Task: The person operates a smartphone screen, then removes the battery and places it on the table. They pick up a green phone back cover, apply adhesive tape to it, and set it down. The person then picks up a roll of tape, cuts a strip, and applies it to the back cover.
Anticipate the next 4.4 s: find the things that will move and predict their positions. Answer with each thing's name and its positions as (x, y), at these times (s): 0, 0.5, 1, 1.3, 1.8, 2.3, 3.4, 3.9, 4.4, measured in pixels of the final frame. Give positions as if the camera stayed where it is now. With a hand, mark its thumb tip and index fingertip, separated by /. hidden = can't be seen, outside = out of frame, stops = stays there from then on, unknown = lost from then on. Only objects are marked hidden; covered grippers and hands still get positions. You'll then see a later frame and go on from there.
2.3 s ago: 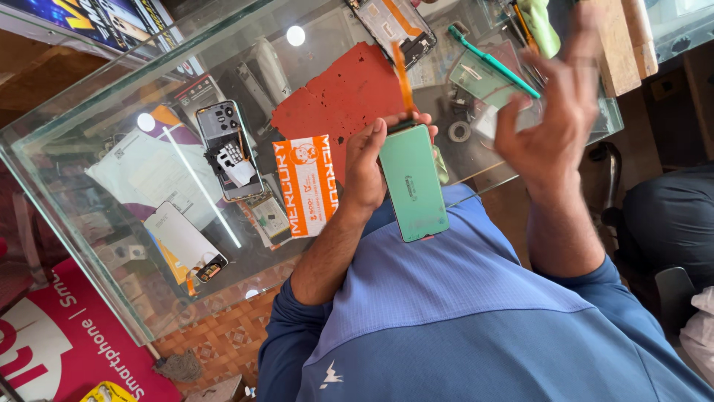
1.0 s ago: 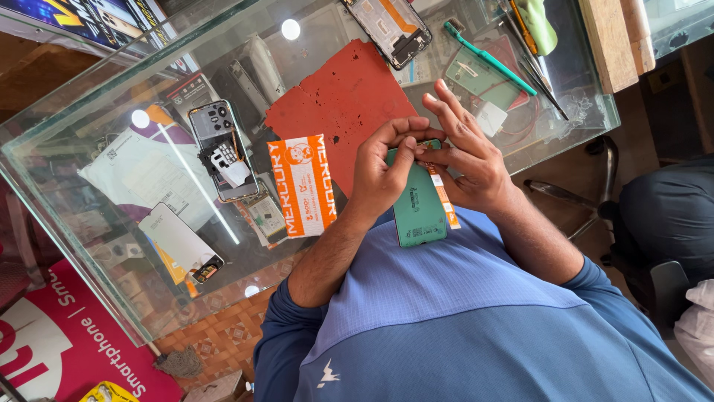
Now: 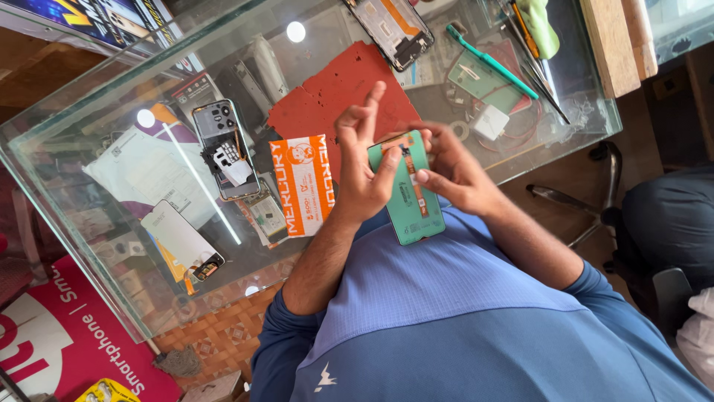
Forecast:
green-backed phone screen: (407, 188) (379, 123) (360, 123) (358, 123) (361, 116) (353, 119) stops
orange and white Mercury packet: (302, 185) (305, 180) (260, 183) (265, 178) stops
opened phone housing with camera holes: (228, 148) (228, 148) (212, 145) stops
white tape roll: (460, 131) (460, 131) (460, 131) (460, 131) (460, 131) hidden (548, 175) (503, 162) (485, 155)
left hand: (395, 147)/(373, 108) (328, 166)/(294, 142) (323, 159)/(304, 138) (375, 144)/(353, 115) (376, 144)/(360, 115) (489, 156)/(446, 100) (474, 192)/(472, 147) (467, 166)/(470, 141) (470, 183)/(455, 147)
right hand: (419, 177)/(412, 129) (375, 116)/(390, 101) (377, 129)/(399, 91) (394, 146)/(410, 110) (477, 160)/(477, 144) (447, 150)/(451, 133) (542, 163)/(523, 177) (504, 173)/(479, 168) (494, 153)/(474, 138)

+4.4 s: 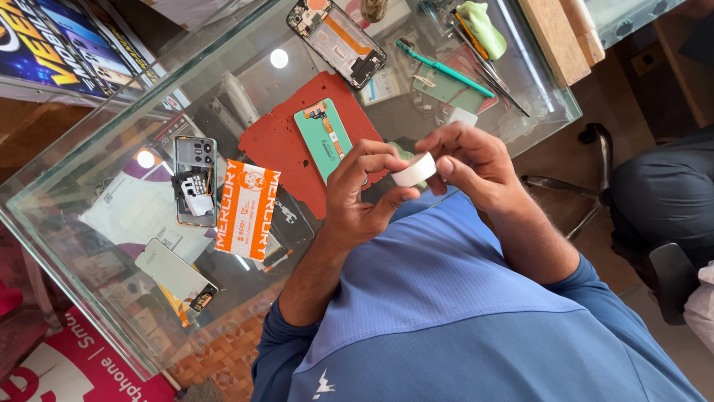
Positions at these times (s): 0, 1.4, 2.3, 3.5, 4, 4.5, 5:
white tape roll: (414, 170) (407, 163) (404, 162) (399, 172) (408, 173) (412, 172) (416, 177)
left hand: (420, 194)/(402, 162) (402, 187)/(389, 166) (393, 160)/(391, 143) (421, 207)/(401, 170) (426, 209)/(408, 170) (426, 209)/(413, 166) (428, 213)/(420, 168)
right hand: (443, 163)/(426, 151) (417, 171)/(417, 131) (425, 181)/(408, 174) (419, 171)/(416, 161) (426, 168)/(425, 158) (431, 173)/(438, 167) (427, 167)/(437, 164)

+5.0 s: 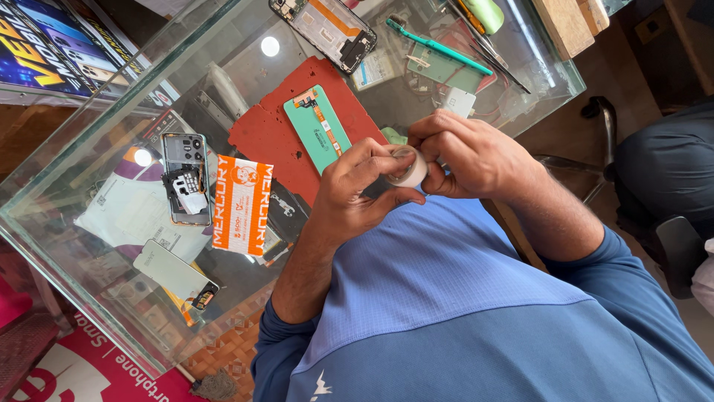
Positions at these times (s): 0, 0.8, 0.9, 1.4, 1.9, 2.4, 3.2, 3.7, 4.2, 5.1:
white tape roll: (406, 166) (405, 164) (405, 164) (411, 163) (388, 161) (398, 165) (361, 138) (366, 139) (366, 138) (388, 164)
left hand: (423, 202)/(412, 156) (421, 200)/(412, 152) (423, 201)/(413, 152) (416, 191)/(404, 128) (393, 160)/(389, 149) (389, 161)/(405, 143) (377, 137)/(369, 122) (380, 138)/(371, 123) (380, 139)/(372, 124) (403, 177)/(396, 147)
right hand: (420, 154)/(429, 151) (422, 159)/(436, 155) (423, 157)/(436, 155) (428, 151)/(437, 147) (433, 151)/(433, 144) (414, 156)/(420, 150) (416, 169)/(416, 119) (411, 147)/(431, 98) (466, 146)/(513, 107) (491, 196)/(497, 166)

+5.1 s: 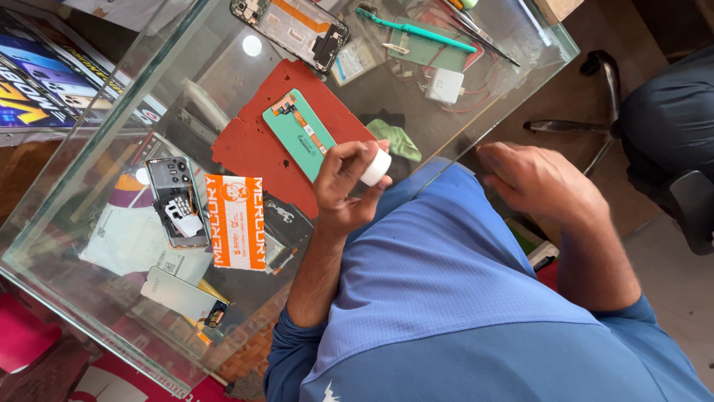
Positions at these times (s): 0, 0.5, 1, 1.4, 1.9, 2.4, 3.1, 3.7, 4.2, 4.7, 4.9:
white tape roll: (375, 166) (391, 178) (394, 172) (399, 175) (404, 171) (403, 149) (414, 140) stops
translucent tape strip: hidden hidden hidden hidden hidden (419, 136) (430, 117) (431, 113) (429, 116) stops
left hand: (392, 177)/(380, 149) (406, 185)/(392, 160) (402, 179)/(390, 151) (409, 181)/(401, 150) (417, 180)/(403, 143) (410, 152)/(410, 125) (412, 152)/(418, 126) (410, 147)/(417, 120) stops
right hand: (486, 182)/(489, 150) (415, 197)/(418, 172) (403, 187)/(405, 175) (412, 184)/(412, 174) (418, 171)/(418, 160) (433, 128)/(442, 117) (443, 103)/(454, 95) (457, 98)/(461, 91) (457, 130)/(438, 97) (455, 135)/(441, 101) (450, 137)/(440, 101)

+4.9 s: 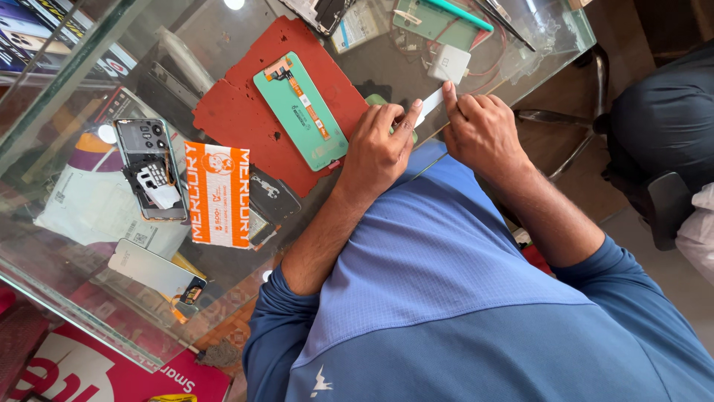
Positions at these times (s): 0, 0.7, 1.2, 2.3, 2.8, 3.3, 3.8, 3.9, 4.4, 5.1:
small metal blade: (407, 17) (407, 17) (407, 17) (407, 17) (482, 83) (486, 124) hidden hidden hidden hidden
left hand: (410, 132)/(421, 100) (406, 132)/(418, 100) (394, 134)/(411, 104) (407, 136)/(414, 104) stops
right hand: (452, 123)/(445, 84) (428, 141)/(418, 114) (427, 137)/(412, 111) (436, 35)/(432, 28) (498, 131)/(489, 84) (490, 123)/(489, 119) (438, 122)/(441, 118) (439, 124)/(441, 119) (429, 114)/(429, 108) (424, 120)/(422, 107)

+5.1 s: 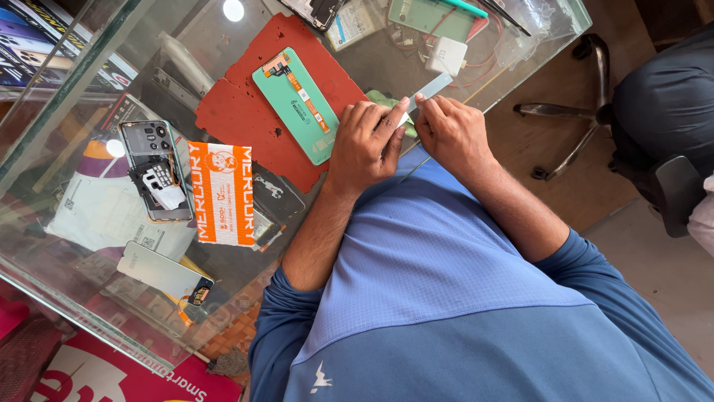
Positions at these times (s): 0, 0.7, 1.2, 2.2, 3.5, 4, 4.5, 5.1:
white tape roll: (400, 118) (400, 118) (400, 117) (359, 147) (362, 154) (366, 155) (422, 182) (404, 134)
left hand: (402, 127)/(408, 97) (403, 127)/(408, 97) (401, 127)/(407, 97) (380, 138)/(364, 140) (385, 142)/(366, 145) (394, 141)/(381, 143) (437, 188)/(432, 177) (429, 205)/(416, 174)
right hand: (421, 114)/(419, 101) (456, 90)/(456, 84) (454, 99)/(452, 87) (425, 30)/(433, 24) (450, 96)/(435, 75) (450, 96)/(462, 87) (454, 170)/(466, 161) (419, 105)/(427, 96)

